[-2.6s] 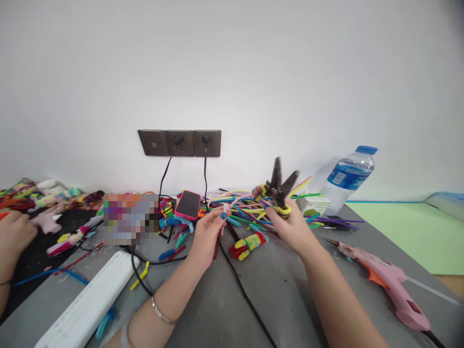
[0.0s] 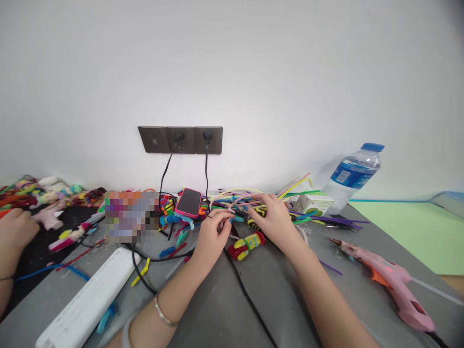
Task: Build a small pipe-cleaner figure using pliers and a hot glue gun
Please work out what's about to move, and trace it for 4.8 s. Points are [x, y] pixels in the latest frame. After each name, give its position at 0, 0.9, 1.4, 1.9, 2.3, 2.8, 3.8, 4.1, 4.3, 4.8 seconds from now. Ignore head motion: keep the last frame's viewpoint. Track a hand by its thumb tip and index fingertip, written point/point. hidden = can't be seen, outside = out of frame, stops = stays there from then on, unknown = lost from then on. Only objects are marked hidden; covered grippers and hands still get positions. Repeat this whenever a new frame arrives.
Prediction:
yellow and black pliers: [254, 215] [242, 213] stops
small pale pink pipe-cleaner piece: [230, 217] [242, 229] [244, 232] [244, 233] [247, 234] [248, 236] [248, 235] [247, 236] [247, 234] [240, 230]
left hand: [227, 221]/[235, 220] [241, 229]/[239, 228] [243, 231]/[244, 232] [242, 231]/[246, 236] [246, 235]/[248, 240] [246, 235]/[249, 240] [247, 236]/[248, 240] [247, 235]/[246, 241] [247, 235]/[248, 240] [243, 232]/[235, 233]
right hand: [248, 207]/[252, 202] [266, 185]/[271, 217] [263, 186]/[271, 217] [266, 184]/[268, 217] [264, 185]/[268, 219] [255, 192]/[267, 220] [255, 193]/[267, 219] [256, 193]/[266, 219] [256, 193]/[267, 219] [265, 186]/[272, 218]

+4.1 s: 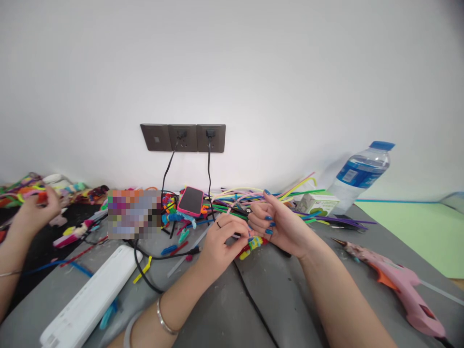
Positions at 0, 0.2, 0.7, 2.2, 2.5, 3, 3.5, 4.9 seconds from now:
left hand: [250, 234]/[249, 240] [250, 235]/[250, 239] [246, 231]/[237, 232] [237, 249]/[244, 233] [235, 246]/[245, 235] [237, 245]/[244, 236] [237, 244]/[246, 238] [153, 206]/[144, 202]
right hand: [259, 191]/[270, 219] [260, 191]/[270, 219] [269, 185]/[276, 217] [308, 210]/[337, 263] [314, 210]/[340, 266] [323, 212]/[334, 268] [287, 182]/[292, 198] [294, 182]/[291, 192]

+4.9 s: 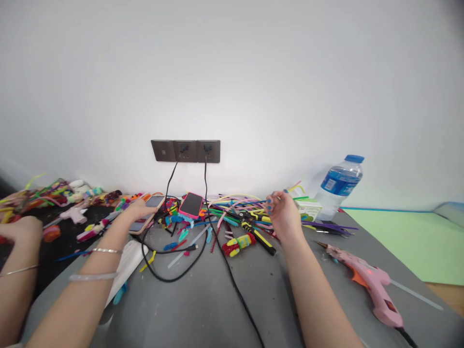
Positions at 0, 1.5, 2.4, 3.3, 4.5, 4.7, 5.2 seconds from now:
red, yellow and green pipe-cleaner figure: [239, 244] [241, 250] [233, 223] [233, 225] [222, 231] stops
long pale pink pipe cleaner: [228, 209] [228, 209] [236, 200] [236, 201] [230, 203] [232, 206] [237, 200]
left hand: [159, 208]/[152, 205] [245, 259]/[238, 251] [233, 222]/[234, 220] [232, 230]/[233, 219] [230, 218]/[229, 222] [233, 224]/[231, 229] [229, 212]/[227, 218]
right hand: [277, 189]/[275, 198] [234, 236]/[231, 235] [252, 197]/[253, 193] [244, 201]/[244, 199] [231, 220]/[234, 222] [232, 225]/[237, 226] [229, 217]/[232, 219]

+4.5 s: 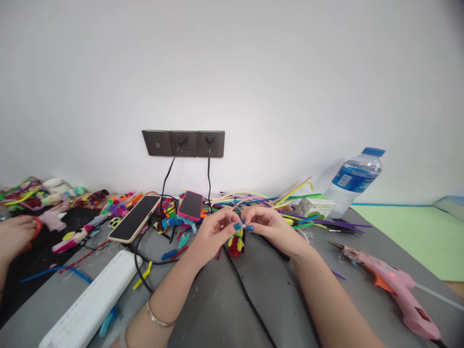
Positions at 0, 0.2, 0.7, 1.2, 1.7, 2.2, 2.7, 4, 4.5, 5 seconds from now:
long pale pink pipe cleaner: [243, 205] [246, 208] [251, 201] stops
left hand: [242, 222]/[239, 227] [247, 230]/[243, 235] [241, 215]/[236, 222] [242, 218]/[238, 226] [240, 216]/[236, 222] [237, 216]/[234, 219] [236, 214]/[234, 221] [239, 217]/[235, 222] [236, 218]/[231, 225] [239, 220]/[231, 226]
right hand: [244, 225]/[246, 226] [247, 232]/[250, 232] [241, 221]/[244, 223] [238, 224]/[234, 219] [242, 218]/[241, 220] [239, 219]/[235, 220] [238, 217]/[237, 219] [238, 218]/[236, 218] [240, 219]/[233, 218] [244, 221]/[234, 220]

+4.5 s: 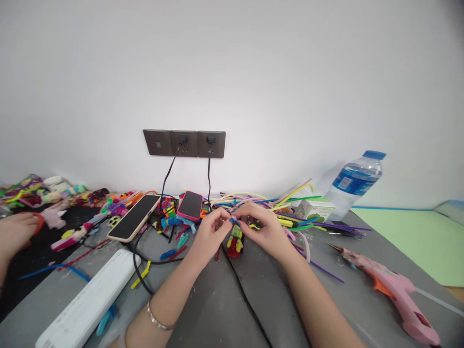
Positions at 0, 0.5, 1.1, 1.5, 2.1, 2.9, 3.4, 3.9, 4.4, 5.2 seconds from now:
yellow and black pliers: [257, 226] [257, 226] [257, 226] [257, 226] [263, 228] [269, 253] [261, 245] [261, 245] [264, 240] [267, 243]
long pale pink pipe cleaner: [250, 200] [250, 201] [249, 203] [246, 202] [244, 202] [241, 201] [238, 201] stops
left hand: [236, 219]/[230, 225] [238, 220]/[230, 227] [240, 223]/[232, 230] [235, 221]/[232, 223] [233, 220]/[231, 221] [226, 215]/[225, 219] [222, 218]/[226, 220] [224, 217]/[224, 221] [233, 214]/[230, 217] [234, 222]/[230, 218]
right hand: [239, 220]/[233, 218] [243, 222]/[234, 221] [239, 220]/[234, 221] [260, 215]/[252, 205] [259, 230]/[263, 213] [265, 241]/[267, 269] [257, 243]/[261, 258] [255, 244]/[260, 262] [258, 254]/[246, 242] [261, 256]/[245, 236]

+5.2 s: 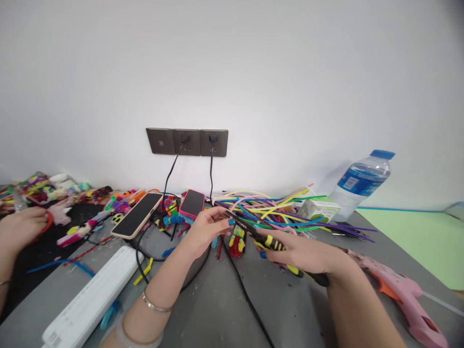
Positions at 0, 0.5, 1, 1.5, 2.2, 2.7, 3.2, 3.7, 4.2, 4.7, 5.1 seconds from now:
yellow and black pliers: [270, 243] [270, 242] [272, 245] [283, 232] [270, 227] [282, 218] stops
small pale pink pipe-cleaner piece: hidden hidden hidden [218, 205] [230, 214] [235, 217] [237, 218] [237, 216] [237, 217] [258, 241] [258, 244]
left hand: [237, 221]/[232, 217] [237, 223]/[233, 218] [231, 221]/[226, 217] [220, 207]/[215, 205] [235, 214]/[230, 212] [239, 219]/[233, 219] [240, 223]/[236, 219] [238, 217]/[236, 218] [238, 220]/[238, 220] [235, 220]/[237, 222] [236, 224]/[238, 226]
right hand: [263, 256]/[247, 235] [265, 256]/[249, 239] [273, 262]/[253, 235] [272, 239]/[264, 219] [261, 204]/[256, 198] [236, 217]/[236, 217] [237, 214]/[238, 220] [237, 213]/[238, 220] [237, 216]/[241, 222] [263, 240]/[263, 244] [264, 242]/[261, 245]

